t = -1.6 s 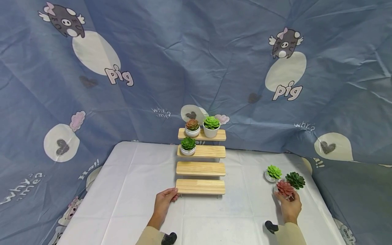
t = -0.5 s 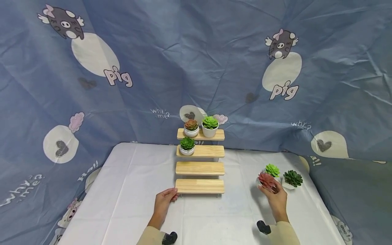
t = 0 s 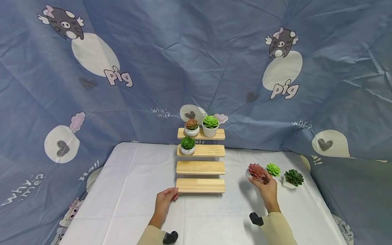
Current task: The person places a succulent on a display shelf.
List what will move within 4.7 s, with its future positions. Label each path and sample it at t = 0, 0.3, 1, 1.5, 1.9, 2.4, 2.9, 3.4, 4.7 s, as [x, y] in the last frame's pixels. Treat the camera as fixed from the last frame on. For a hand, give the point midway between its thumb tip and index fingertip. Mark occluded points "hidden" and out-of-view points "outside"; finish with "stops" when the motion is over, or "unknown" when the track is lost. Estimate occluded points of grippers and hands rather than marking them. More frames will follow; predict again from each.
red succulent in white pot: [255, 173] [249, 167] [235, 156] [228, 150] [221, 147] [213, 146] [209, 146] stops
right hand: [250, 172] [244, 167] [230, 155] [222, 151] [216, 148] [209, 146] [204, 147] [204, 146] [246, 165]

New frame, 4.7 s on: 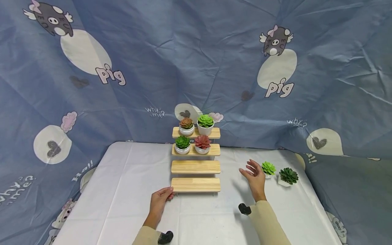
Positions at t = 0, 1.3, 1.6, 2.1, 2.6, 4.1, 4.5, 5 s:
lime green succulent in white pot: [268, 169] [268, 170] [267, 170] [266, 169] [261, 174] [238, 170] [232, 167] [224, 165]
right hand: [241, 164] [265, 175] [263, 171] [262, 171] [257, 175] [233, 171] [227, 168] [220, 167]

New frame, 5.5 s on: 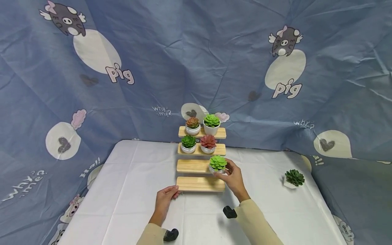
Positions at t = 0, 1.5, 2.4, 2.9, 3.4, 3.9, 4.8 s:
lime green succulent in white pot: [217, 165] [185, 163] stops
right hand: [213, 166] [182, 164] [191, 167] [212, 169] [242, 175] [269, 186] [290, 182]

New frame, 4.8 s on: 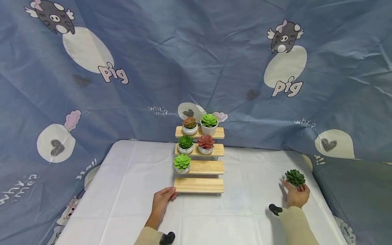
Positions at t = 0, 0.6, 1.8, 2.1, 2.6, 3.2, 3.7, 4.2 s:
dark green succulent in angular white pot: [294, 179] [293, 180] [266, 180] [258, 175] [245, 168] [228, 163] [213, 164] [204, 165]
right hand: [290, 182] [287, 182] [262, 182] [255, 177] [244, 171] [229, 166] [215, 164] [206, 164]

